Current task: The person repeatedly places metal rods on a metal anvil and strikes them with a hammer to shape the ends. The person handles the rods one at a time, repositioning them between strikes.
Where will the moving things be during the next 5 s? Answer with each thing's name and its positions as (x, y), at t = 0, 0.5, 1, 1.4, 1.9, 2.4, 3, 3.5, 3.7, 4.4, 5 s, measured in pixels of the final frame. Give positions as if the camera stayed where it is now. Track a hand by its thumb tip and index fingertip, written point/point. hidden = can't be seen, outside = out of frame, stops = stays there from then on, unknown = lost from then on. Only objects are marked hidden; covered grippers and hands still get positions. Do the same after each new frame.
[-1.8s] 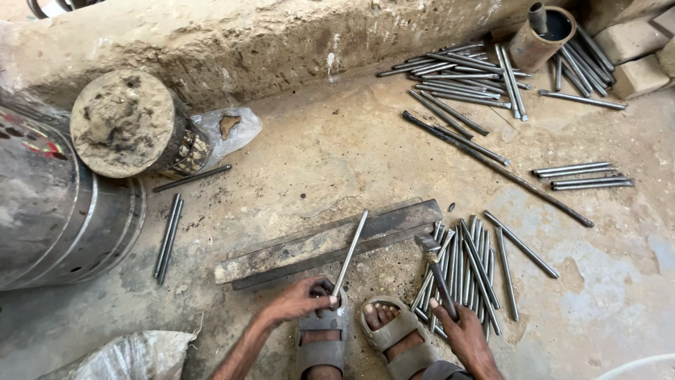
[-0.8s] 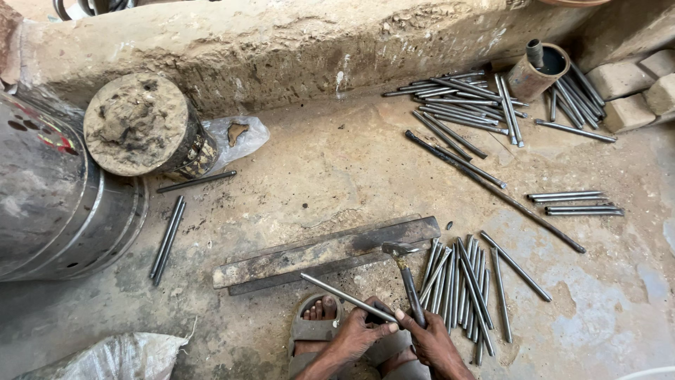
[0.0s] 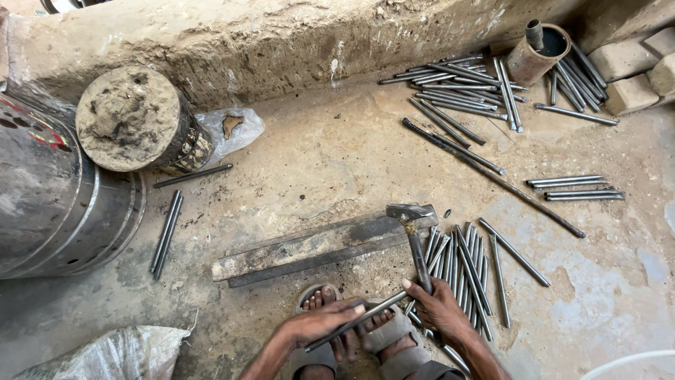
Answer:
short steel rod: (356, 322) (308, 265) (200, 280) (205, 288) (223, 296) (224, 287) (239, 280) (245, 255) (236, 201) (238, 193) (237, 194)
hammer with dark handle: (418, 253) (428, 264) (470, 256) (472, 259) (468, 261) (474, 262) (429, 269) (417, 264) (426, 284) (419, 247) (417, 219)
long steel rail anvil: (325, 247) (325, 247) (325, 247) (325, 247) (325, 247) (325, 247) (325, 247) (325, 247) (325, 247) (336, 213) (333, 202)
left hand: (357, 311)/(372, 305) (311, 286)/(313, 283) (210, 290)/(216, 294) (215, 301)/(222, 304) (233, 297)/(241, 300) (231, 298)/(238, 302) (248, 291)/(253, 295) (253, 266)/(258, 269) (242, 216)/(240, 217) (240, 198)/(233, 196) (242, 200)/(233, 198)
right hand: (408, 287)/(413, 297) (429, 293)/(426, 307) (463, 281)/(457, 298) (468, 283)/(460, 299) (465, 284)/(458, 303) (469, 281)/(462, 301) (440, 283)/(430, 298) (425, 279)/(424, 308) (438, 304)/(434, 326) (427, 262)/(427, 288) (424, 230)/(422, 256)

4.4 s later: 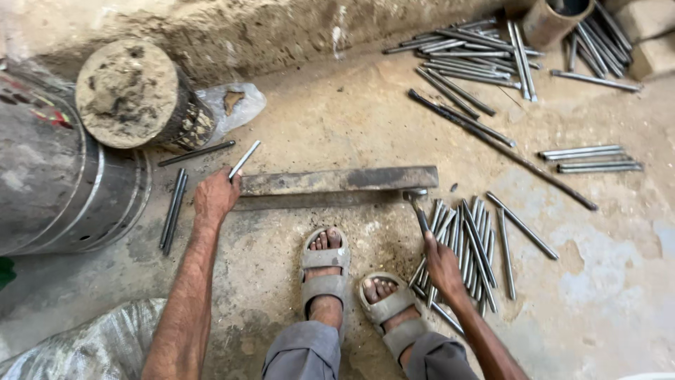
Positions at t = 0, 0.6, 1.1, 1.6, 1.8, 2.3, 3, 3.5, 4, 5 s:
short steel rod: (236, 169) (236, 171) (240, 172) (242, 172) (244, 171) (246, 174) (247, 182) (245, 183) (250, 185) (250, 185)
hammer with dark handle: (423, 223) (421, 194) (432, 184) (368, 145) (365, 168) (367, 170) (365, 237) (400, 163) (406, 172) (413, 170)
long steel rail anvil: (332, 186) (330, 174) (329, 169) (325, 171) (326, 171) (327, 172) (330, 180) (331, 182) (334, 182) (337, 182)
left hand: (238, 174)/(232, 173) (241, 176)/(232, 175) (243, 177)/(235, 172) (246, 176)/(236, 173) (248, 177)/(239, 177) (250, 180)/(240, 179) (251, 187)/(242, 188) stops
right hand: (431, 237)/(431, 263) (428, 205)/(426, 231) (442, 195)/(439, 223) (374, 169)/(371, 181) (375, 183)/(374, 197) (378, 188)/(375, 203) (378, 254)/(383, 264) (411, 176)/(405, 194) (415, 192)/(407, 213) (423, 188)/(418, 213)

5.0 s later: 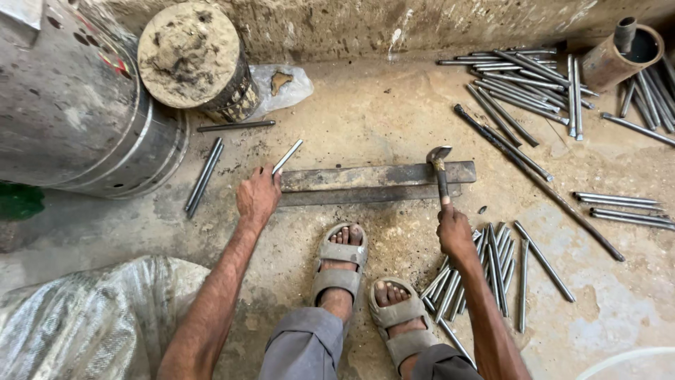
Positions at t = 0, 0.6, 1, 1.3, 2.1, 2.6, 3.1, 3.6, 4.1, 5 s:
short steel rod: (278, 167) (281, 167) (300, 169) (369, 188) (374, 192) (366, 193) stops
hammer with dark handle: (442, 185) (449, 200) (447, 222) (447, 232) (439, 230) (425, 216) (429, 215) (455, 214) (450, 223) (454, 194)
left hand: (279, 174)/(270, 169) (282, 174)/(273, 171) (300, 178)/(294, 173) (357, 194)/(357, 199) (359, 201)/(360, 192) (353, 201)/(346, 196) (347, 196)/(344, 196) (342, 197)/(345, 195) stops
right hand: (449, 204)/(438, 228) (453, 218)/(440, 236) (453, 245)/(442, 261) (454, 254)/(443, 272) (444, 253)/(433, 272) (435, 237)/(426, 259) (436, 238)/(424, 253) (450, 228)/(436, 225) (454, 230)/(441, 247) (458, 227)/(441, 246)

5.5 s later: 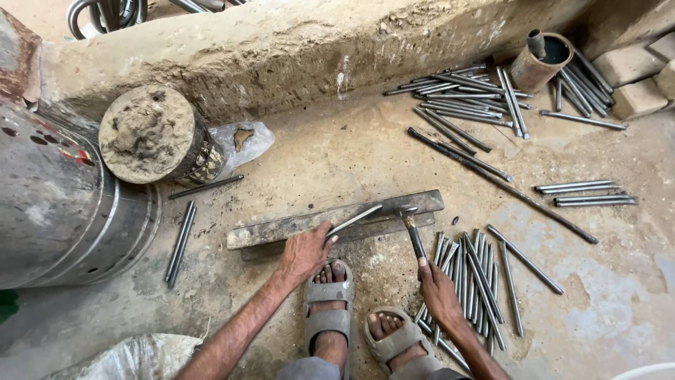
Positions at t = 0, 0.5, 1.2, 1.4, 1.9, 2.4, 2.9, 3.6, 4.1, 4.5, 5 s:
hammer with dark handle: (416, 241) (410, 245) (450, 218) (431, 237) (434, 239) (408, 239) (410, 241) (410, 241) (410, 235) (431, 229) (434, 222)
left hand: (332, 241)/(325, 233) (331, 242)/(330, 230) (337, 239)/(331, 235) (337, 239)/(331, 236) (335, 241)/(331, 234) (331, 245)/(331, 236) (334, 247)/(327, 233) (327, 239)/(326, 233) (322, 239)/(324, 230) (324, 237)/(326, 231) (317, 243)/(323, 234)
right hand: (424, 264)/(422, 274) (420, 271)/(422, 268) (458, 257)/(445, 269) (430, 254)/(420, 255) (432, 258)/(424, 265) (419, 257)/(416, 258) (419, 262)/(414, 276) (419, 264)/(412, 281) (423, 260)/(415, 277) (429, 242)/(419, 241) (436, 250)/(427, 272)

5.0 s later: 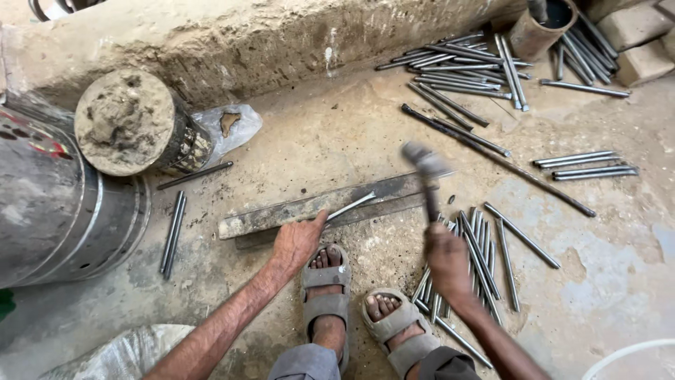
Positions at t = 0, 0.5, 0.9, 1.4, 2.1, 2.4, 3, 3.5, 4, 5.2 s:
short steel rod: (339, 212) (341, 212) (335, 218) (337, 246) (337, 210) (333, 211) (333, 209) (333, 208) (333, 206) (335, 213)
hammer with dark handle: (430, 201) (404, 211) (406, 224) (402, 227) (399, 220) (401, 213) (392, 218) (400, 209) (407, 195) (403, 216)
left hand: (313, 226)/(318, 217) (314, 229)/(319, 216) (317, 234)/(316, 222) (327, 256)/(328, 247) (312, 225)/(312, 219) (314, 224)/(312, 219) (310, 223)/(314, 215) (312, 218)/(315, 210) (314, 220)/(313, 213) (315, 223)/(314, 221)
right hand: (433, 229)/(424, 251) (416, 232)/(418, 258) (418, 242)/(420, 269) (415, 249)/(414, 265) (411, 245)/(411, 250) (410, 239)/(403, 250) (409, 239)/(409, 242) (412, 227)/(419, 238) (418, 203)/(419, 211) (409, 236)/(410, 244)

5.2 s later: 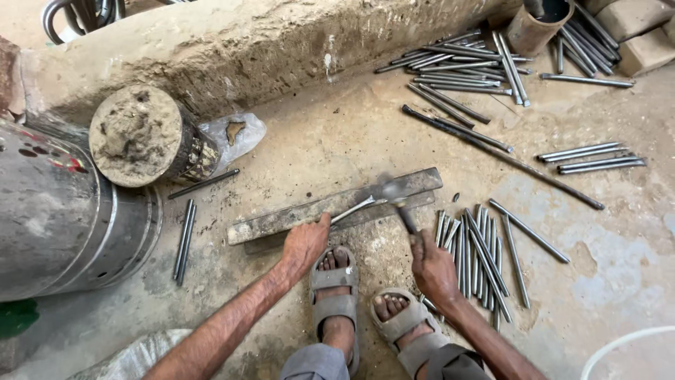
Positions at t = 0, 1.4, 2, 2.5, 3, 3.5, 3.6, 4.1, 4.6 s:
short steel rod: (339, 217) (349, 263) (353, 217) stops
hammer with dark handle: (406, 218) (419, 213) (414, 220) (410, 213) (406, 221) (425, 228) (420, 226) (411, 206) (405, 211)
left hand: (320, 228)/(319, 226) (350, 267)/(348, 267) (347, 234)/(339, 221) (339, 233)/(339, 219) (339, 232)/(338, 220) (346, 230)/(337, 215) (348, 229)/(337, 215) (351, 224)/(342, 226) (352, 226)/(344, 228)
right hand: (412, 238)/(414, 245) (429, 231)/(434, 233) (430, 239)/(431, 236) (427, 232)/(426, 235) (423, 240)/(422, 252) (440, 251)/(434, 268) (436, 248)/(430, 256) (425, 227)/(424, 229) (422, 231)/(423, 234)

